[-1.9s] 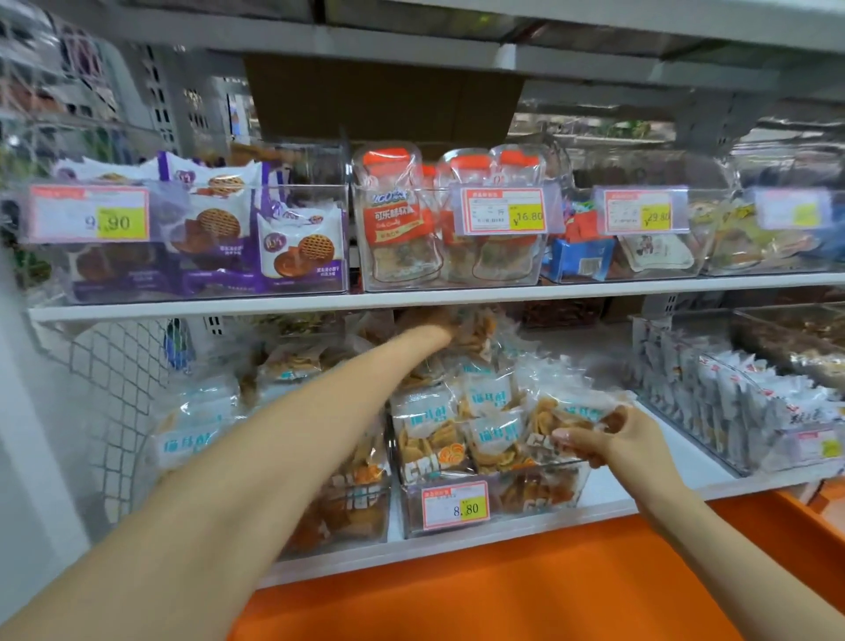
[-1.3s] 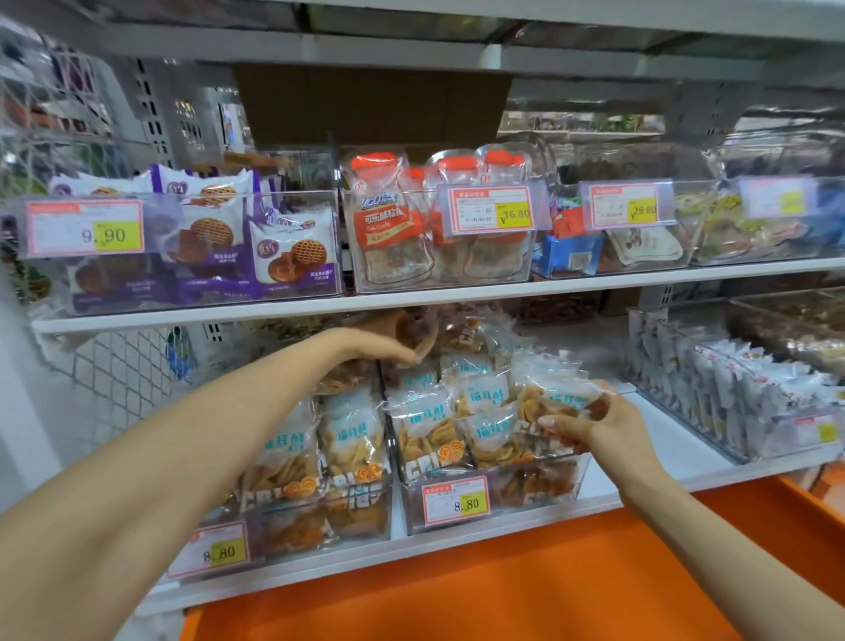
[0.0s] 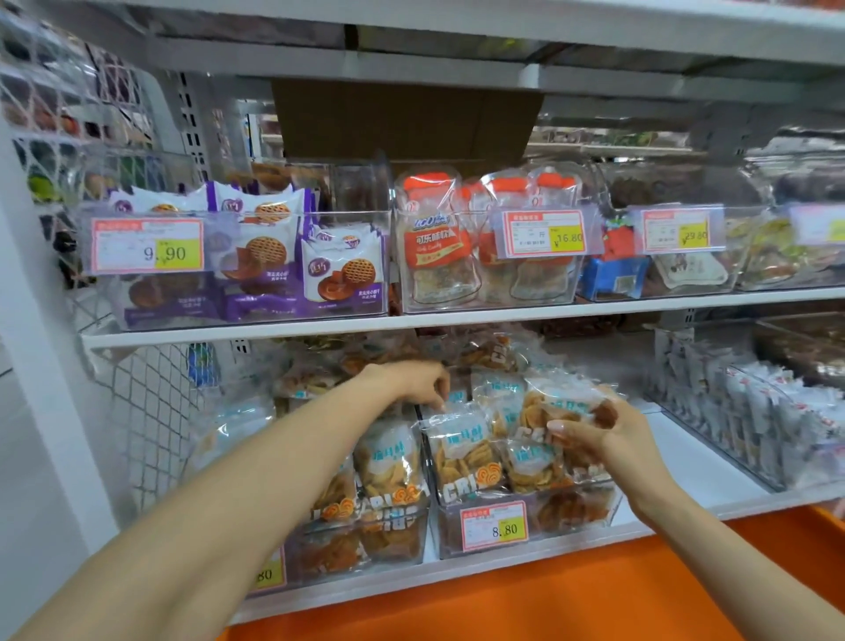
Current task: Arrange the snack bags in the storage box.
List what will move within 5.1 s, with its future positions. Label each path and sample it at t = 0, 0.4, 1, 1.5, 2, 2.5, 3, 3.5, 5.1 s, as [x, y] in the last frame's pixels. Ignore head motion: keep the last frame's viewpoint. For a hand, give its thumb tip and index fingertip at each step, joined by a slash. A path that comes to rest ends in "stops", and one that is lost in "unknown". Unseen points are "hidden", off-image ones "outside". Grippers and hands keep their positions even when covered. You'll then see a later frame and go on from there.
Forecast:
clear snack bag with teal lettering: [560, 411] [552, 384] [527, 346] [529, 353] [527, 351] [539, 347] stops
left hand: [445, 409]/[445, 398] [434, 410]/[437, 405] [441, 397]/[447, 359] [434, 391]/[423, 379] [409, 366]/[412, 364] [412, 361]/[415, 367] [419, 356]/[416, 360] [419, 358]/[416, 355] [430, 381]/[425, 345]
right hand: [549, 427]/[559, 406] [545, 398]/[564, 382] [529, 349]/[548, 332] [543, 348]/[550, 339] [541, 359]/[533, 330] [466, 360]/[458, 342] [460, 378]/[451, 371] [450, 400]/[444, 379] [461, 361]/[461, 342]

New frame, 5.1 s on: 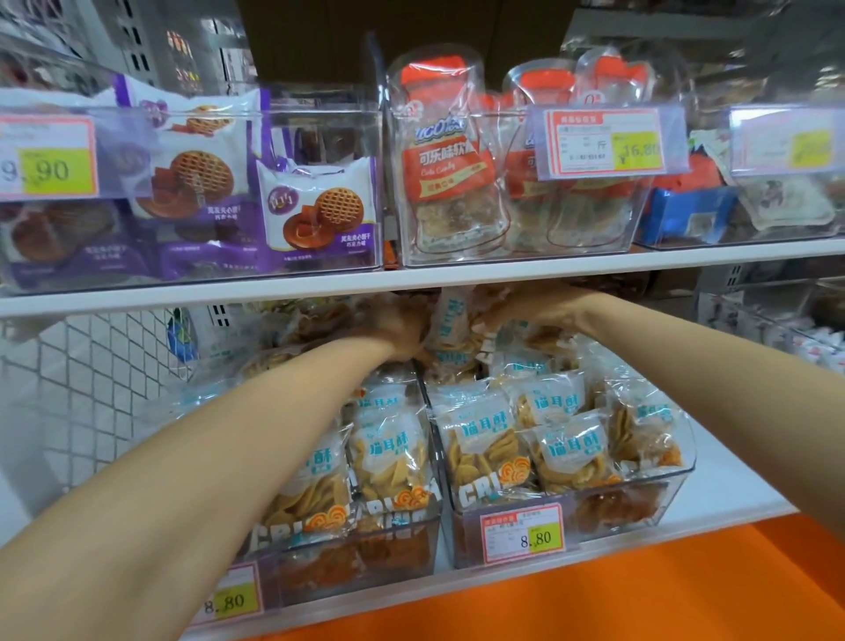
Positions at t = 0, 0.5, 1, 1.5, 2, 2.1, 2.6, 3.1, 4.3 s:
clear snack bag with teal lettering: [452, 324] [459, 318] [457, 322] [459, 350] [458, 365] [461, 356] [464, 357] [459, 383] [461, 387]
left hand: [439, 356]/[432, 314] [420, 334]/[428, 309] [414, 344]/[418, 336] [430, 339]/[424, 331] [426, 332]/[422, 320] [435, 343]/[418, 311] [437, 383]/[437, 382] [443, 380]/[440, 377] [509, 375]/[496, 373]
right hand: [476, 331]/[476, 309] [491, 334]/[484, 310] [459, 338]/[465, 306] [473, 374]/[460, 339] [464, 377]/[451, 345] [467, 362]/[453, 320] [469, 373]/[458, 337] [461, 375]/[444, 359] [575, 314]/[575, 290]

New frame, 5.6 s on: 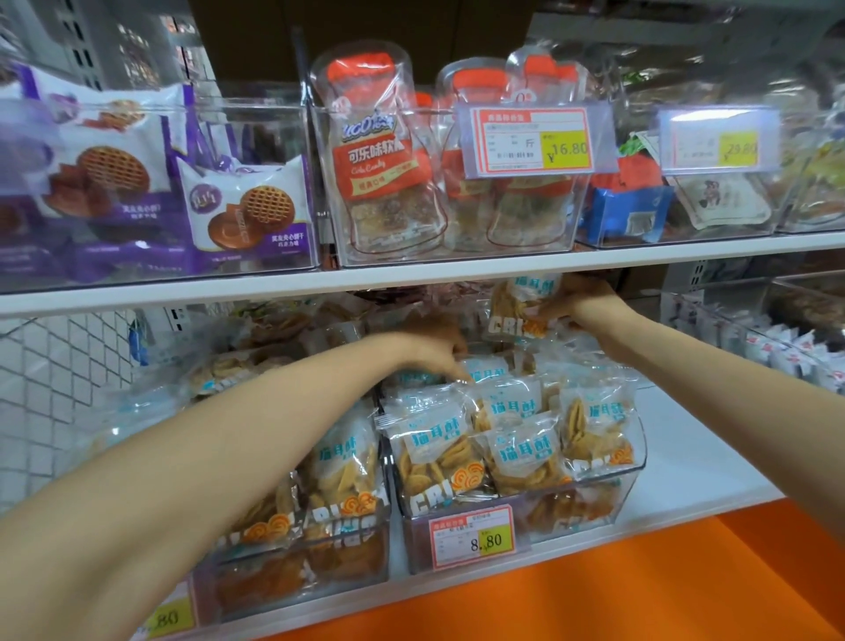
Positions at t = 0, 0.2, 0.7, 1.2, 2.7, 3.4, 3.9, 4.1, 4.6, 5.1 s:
clear snack bag with teal lettering: [523, 307] [509, 312] [490, 339] [488, 351] [494, 357] [493, 376] stops
clear snack bag with teal lettering: hidden hidden hidden hidden [399, 324] [399, 324] [430, 326] [443, 316] [401, 328] [401, 328]
left hand: [472, 378]/[461, 352] [468, 376]/[458, 357] [467, 378]/[452, 346] [453, 371]/[453, 330] [477, 368]/[478, 366] [484, 381]/[479, 376] [413, 315]/[419, 317] [451, 326]/[453, 311] [478, 380]/[472, 374] [487, 386]/[506, 364]
right hand: [526, 317]/[529, 293] [513, 322]/[514, 298] [503, 353]/[497, 329] [495, 365]/[486, 321] [508, 353]/[485, 338] [510, 409]/[514, 394] [510, 399]/[505, 382] [520, 409]/[498, 382] [532, 462]/[495, 387] [527, 462]/[488, 378]

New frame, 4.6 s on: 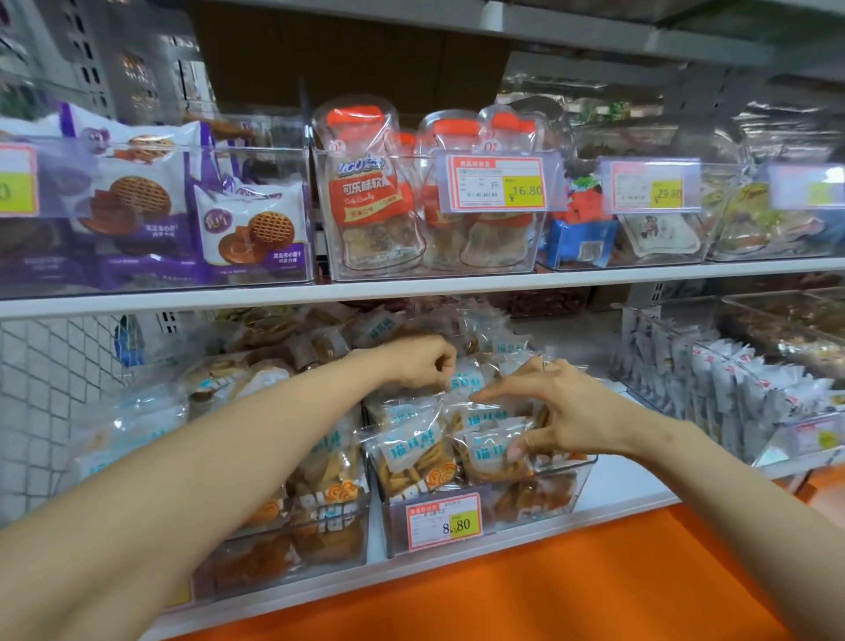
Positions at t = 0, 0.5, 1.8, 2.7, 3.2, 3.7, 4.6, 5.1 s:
clear snack bag with teal lettering: [330, 463] [330, 463] [330, 463] [330, 463] [330, 463] [330, 463] [302, 475] [300, 454]
left hand: [452, 383]/[447, 378] [460, 389]/[479, 369] [412, 437]/[445, 401] [501, 459]/[483, 385] [336, 361]/[309, 334] [326, 458]/[332, 394] [286, 403]/[293, 396] [295, 383]/[305, 369]
right hand: [496, 454]/[466, 389] [492, 455]/[460, 382] [534, 451]/[559, 385] [524, 451]/[526, 392] [419, 360]/[425, 341] [367, 356]/[398, 344] [304, 544]/[303, 493] [307, 526]/[321, 471]

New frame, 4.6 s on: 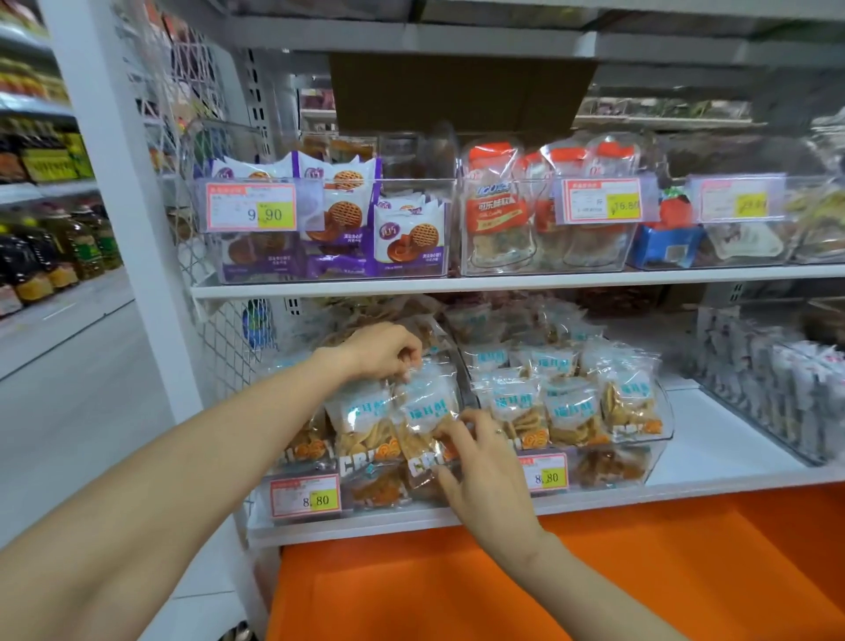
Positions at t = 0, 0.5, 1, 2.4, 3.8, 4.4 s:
clear snack bag with teal lettering: [478, 321] [478, 321] [478, 321] [477, 319] [643, 326] [526, 300]
left hand: [408, 372]/[412, 367] [419, 355]/[424, 346] [341, 458]/[365, 401] [397, 443]/[448, 424] [487, 362]/[497, 350] [433, 333]/[434, 312]
right hand: [431, 476]/[433, 436] [427, 466]/[441, 424] [444, 473]/[445, 430] [480, 334]/[477, 294] [639, 339]/[644, 306] [525, 305]/[535, 280]

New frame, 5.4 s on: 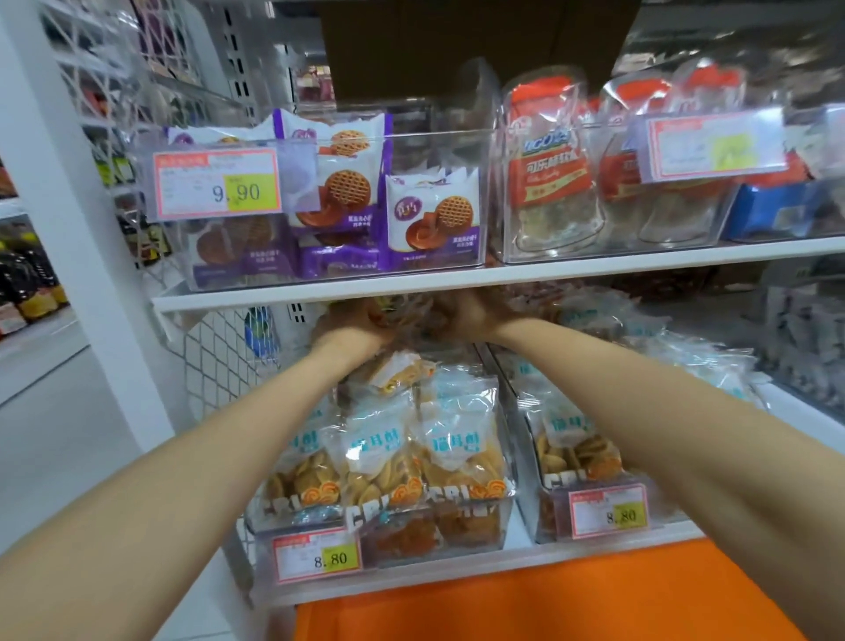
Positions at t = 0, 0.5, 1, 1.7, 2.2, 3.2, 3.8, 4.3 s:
clear snack bag with teal lettering: [462, 452] [462, 452] [462, 452] [462, 452] [462, 452] [462, 452] [480, 540] hidden
clear snack bag with teal lettering: [403, 313] [557, 331] [583, 332] [641, 322] stops
clear snack bag with teal lettering: [393, 371] hidden hidden [431, 333] [435, 340] hidden hidden hidden
clear snack bag with teal lettering: hidden hidden hidden [541, 358] [550, 352] [563, 390] [485, 489] [385, 639]
left hand: [407, 324]/[381, 310] [514, 332]/[514, 315] [564, 362]/[553, 315] [431, 340]/[419, 323] [418, 349]/[416, 320] [386, 480]/[415, 397] [429, 428]/[426, 420] outside/[395, 598]
right hand: [426, 327]/[436, 307] [627, 353]/[599, 314] [618, 355]/[586, 310] [523, 334]/[508, 318] [548, 347]/[549, 324] [564, 408]/[572, 365] [490, 514]/[510, 487] outside

